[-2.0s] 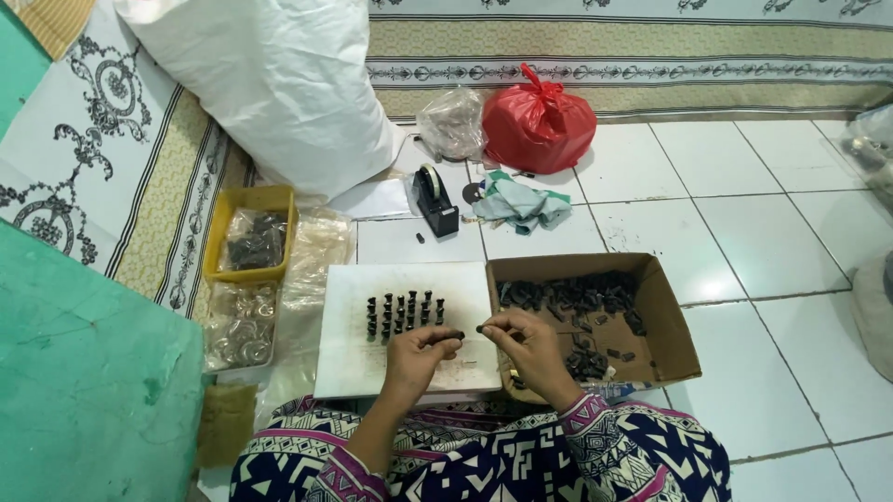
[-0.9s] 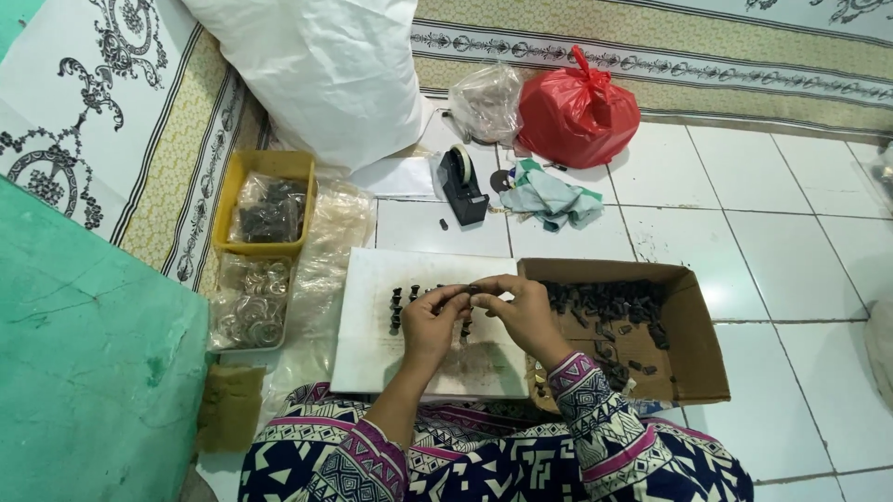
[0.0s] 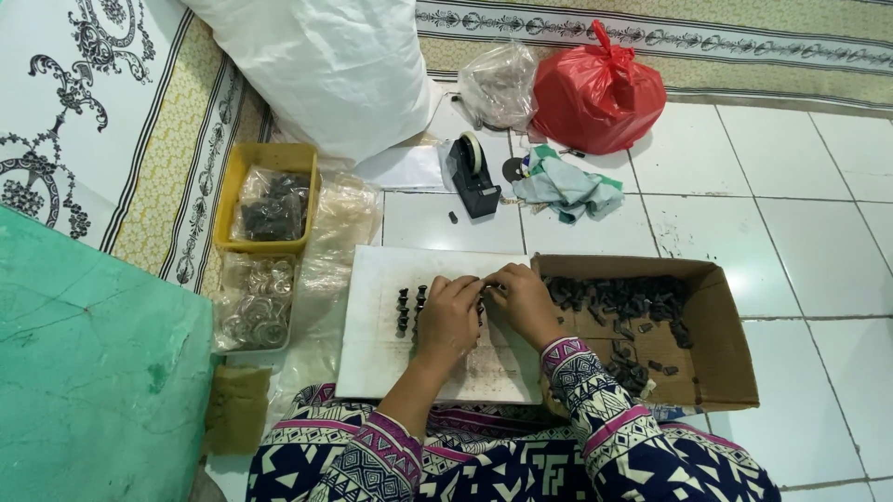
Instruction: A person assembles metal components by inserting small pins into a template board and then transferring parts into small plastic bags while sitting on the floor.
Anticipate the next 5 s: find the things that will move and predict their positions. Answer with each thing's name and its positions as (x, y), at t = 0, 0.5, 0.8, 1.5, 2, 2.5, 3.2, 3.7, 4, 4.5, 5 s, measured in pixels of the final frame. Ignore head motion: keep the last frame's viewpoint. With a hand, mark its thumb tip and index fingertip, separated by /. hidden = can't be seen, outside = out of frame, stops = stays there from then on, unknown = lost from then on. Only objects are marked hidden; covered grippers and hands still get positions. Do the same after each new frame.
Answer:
small clear plastic bag: hidden hidden hidden hidden hidden (286, 333) (440, 397) (498, 444) (508, 456) (482, 455) (468, 436)
left hand: (474, 297)/(484, 283) (423, 293)/(422, 276) (330, 318)/(321, 305) (326, 364)/(307, 340) (330, 353)/(309, 349) (265, 330)/(260, 319) (397, 377)/(422, 367) (438, 417)/(421, 400) (517, 480)/(500, 476) (463, 455)/(462, 453) (446, 445)/(449, 442)
right hand: (495, 293)/(490, 285) (482, 280)/(483, 265) (373, 318)/(366, 299) (312, 312)/(314, 301) (316, 299)/(325, 306) (296, 318)/(295, 312) (473, 469)/(459, 364) (519, 420)/(506, 390) (510, 475)/(495, 391) (503, 480)/(483, 412) (495, 454)/(487, 447)

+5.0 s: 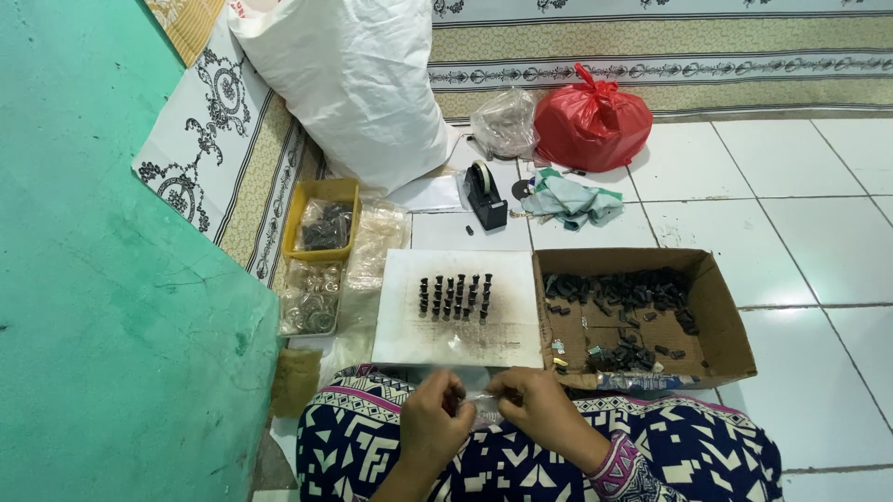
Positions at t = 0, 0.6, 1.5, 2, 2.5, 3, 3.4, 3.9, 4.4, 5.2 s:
small clear plastic bag: (474, 390) (481, 391) (475, 348) (455, 331) (461, 328) (458, 325) (452, 324) (442, 325) (436, 322) (443, 317)
left hand: (458, 400)/(458, 394) (480, 413)/(485, 407) (489, 370)/(486, 360) (436, 336)/(444, 327) (447, 332)/(454, 326) (446, 329)/(450, 324) (451, 330)/(452, 322) (451, 327)/(452, 312) (440, 321)/(446, 303) (430, 322)/(443, 299)
right hand: (498, 404)/(491, 398) (493, 394)/(493, 370) (481, 340)/(487, 303) (480, 328)/(485, 299) (487, 325)/(485, 275) (485, 308)/(482, 289) (489, 304)/(489, 293) (453, 320)/(447, 309) (443, 306)/(436, 299) (472, 306)/(460, 287)

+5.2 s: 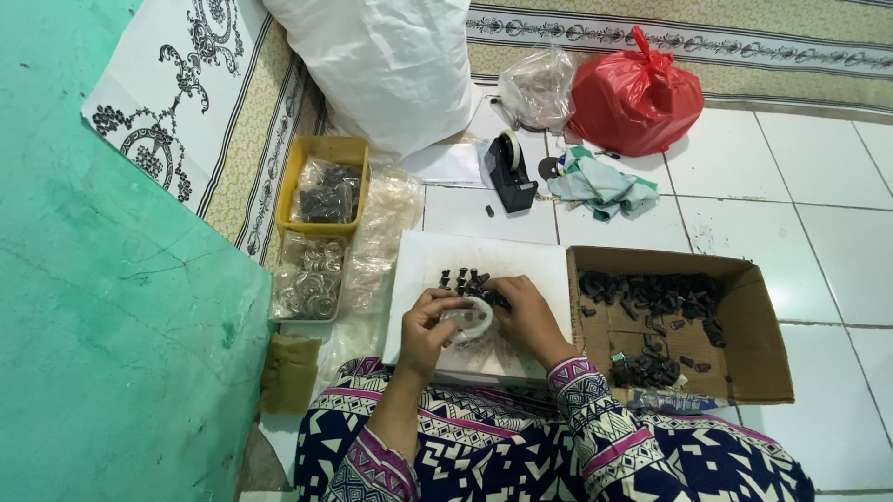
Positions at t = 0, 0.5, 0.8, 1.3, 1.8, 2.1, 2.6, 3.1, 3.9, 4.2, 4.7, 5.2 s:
small clear plastic bag: (469, 322) (475, 331) (473, 330) (468, 329) (469, 329) (468, 334) (472, 332) (468, 328) (468, 332) (440, 324) (457, 332) (468, 333)
bunch of small black metal parts: (473, 286) (469, 285) (469, 284) (465, 285) (468, 289) (467, 293) (466, 292) (466, 292) (465, 290) (451, 291) (462, 302) (480, 307)
left hand: (453, 326)/(471, 303) (468, 333)/(480, 308) (477, 335)/(481, 309) (473, 332)/(479, 304) (452, 327)/(461, 291) (458, 329)/(463, 311) (465, 326)/(464, 309) (466, 319)/(463, 302) (458, 324)/(462, 309) (429, 317)/(433, 306) (445, 328)/(451, 315) (466, 324)/(464, 309)
right hand: (497, 310)/(486, 287) (498, 307)/(502, 289) (488, 310)/(493, 288) (476, 325)/(474, 305) (483, 309)/(474, 267) (474, 312)/(463, 279) (482, 317)/(483, 303) (476, 311)/(478, 294) (487, 286)/(481, 274) (447, 304)/(435, 264) (461, 310)/(457, 299) (496, 293)/(494, 276)

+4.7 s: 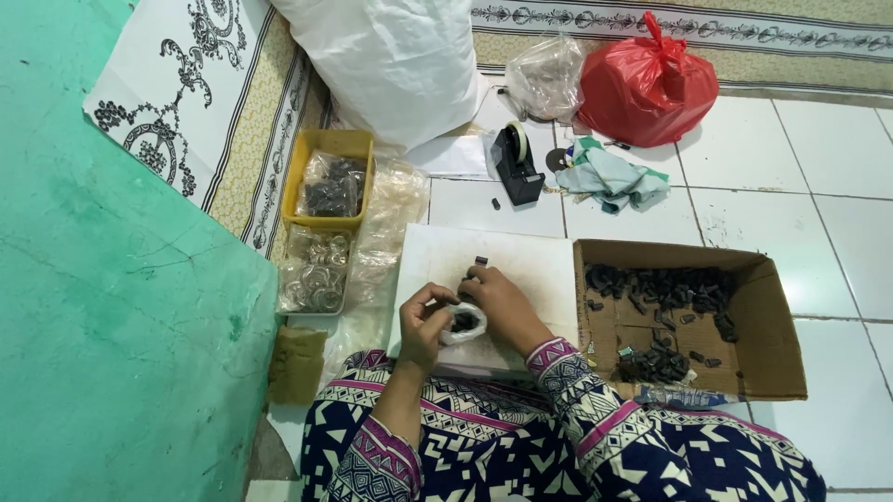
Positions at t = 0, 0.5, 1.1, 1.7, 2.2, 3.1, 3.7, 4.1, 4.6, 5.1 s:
small clear plastic bag: (463, 323) (475, 325) (469, 330) (454, 321) (473, 324) (477, 324) (473, 329) (463, 323) (464, 346) (414, 312)
bunch of small black metal parts: (469, 294) (486, 298) (476, 319) (471, 313) (476, 321) (475, 331) (474, 340) (466, 324) (468, 350) (421, 317)
left hand: (452, 319)/(457, 307) (472, 316)/(471, 300) (466, 311)/(467, 295) (437, 306)/(441, 291) (467, 313)/(468, 293) (473, 308)/(468, 291) (470, 305)/(468, 288) (449, 305)/(451, 284) (456, 327)/(470, 294) (384, 300)/(384, 263)
right hand: (468, 301)/(464, 291) (502, 285)/(501, 267) (485, 325)/(477, 313) (480, 294)/(480, 267) (498, 319)/(480, 299) (507, 287)/(506, 271) (485, 316)/(476, 300) (500, 306)/(495, 297) (498, 315)/(492, 306) (457, 262)/(446, 254)

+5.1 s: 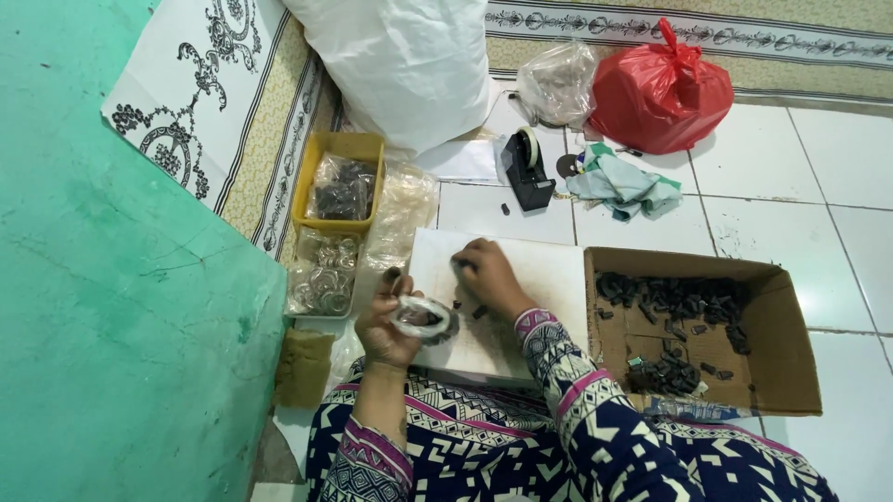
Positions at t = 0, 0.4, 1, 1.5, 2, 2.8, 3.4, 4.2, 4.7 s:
small clear plastic bag: (423, 319) (423, 327) (481, 327) (490, 334) (494, 329) (497, 331) (529, 341) (542, 355) (556, 334)
bunch of small black metal parts: (430, 325) (430, 334) (475, 334) (489, 334) (496, 328) (498, 331) (529, 352) (533, 374) (552, 351)
left hand: (393, 307)/(394, 269) (393, 307)/(391, 269) (474, 316)/(474, 301) (475, 331)/(476, 326) (481, 324)/(482, 322) (490, 335)/(483, 324) (496, 322)/(494, 315) (530, 335)/(527, 313) (527, 304)/(544, 266)
right hand: (466, 268)/(456, 260) (458, 325)/(452, 317) (515, 335)/(508, 323) (506, 336)/(507, 322) (535, 316)/(537, 300) (514, 326)/(511, 303) (551, 325)/(551, 301) (574, 342)/(578, 316) (600, 321)/(586, 323)

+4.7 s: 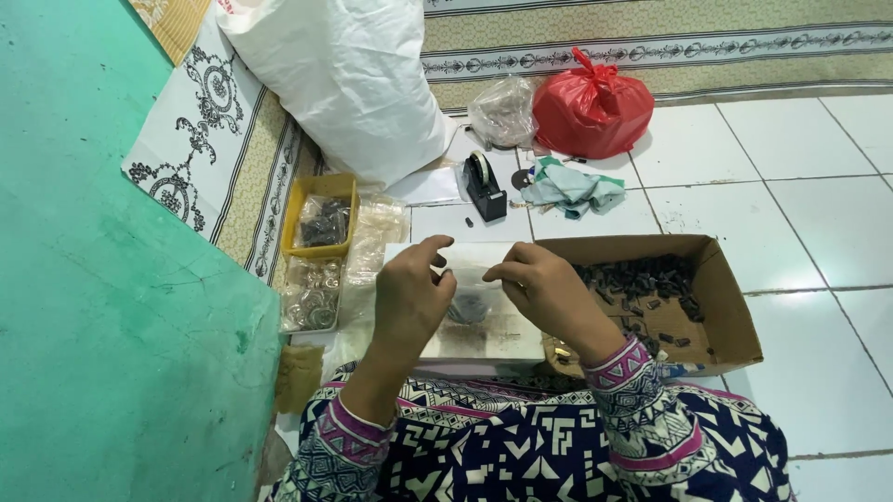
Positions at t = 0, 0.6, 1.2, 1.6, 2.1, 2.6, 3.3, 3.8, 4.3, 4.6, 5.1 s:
small clear plastic bag: (470, 294) (445, 309) (470, 309) (466, 294) (468, 306) (469, 308) (472, 303) (474, 309) (469, 311) (479, 307) (478, 305)
bunch of small black metal parts: (469, 308) (441, 330) (468, 341) (467, 322) (468, 326) (470, 327) (472, 318) (473, 320) (468, 316) (479, 318) (478, 315)
left hand: (444, 273)/(450, 240) (458, 354)/(438, 313) (471, 303)/(459, 289) (454, 268)/(450, 254) (455, 271)/(454, 262) (441, 284)/(448, 285) (458, 287)/(448, 258) (446, 295)/(457, 292) (456, 296)/(457, 280) (460, 298)/(467, 281) (459, 295)/(469, 275)
right hand: (506, 279)/(494, 282) (479, 299)/(468, 282) (476, 277)/(481, 274) (474, 252)/(475, 242) (488, 273)/(481, 268) (476, 273)/(481, 275) (473, 286)/(479, 266) (492, 278)/(481, 270) (462, 318)/(464, 286) (502, 235)/(501, 227) (504, 178)/(505, 183)

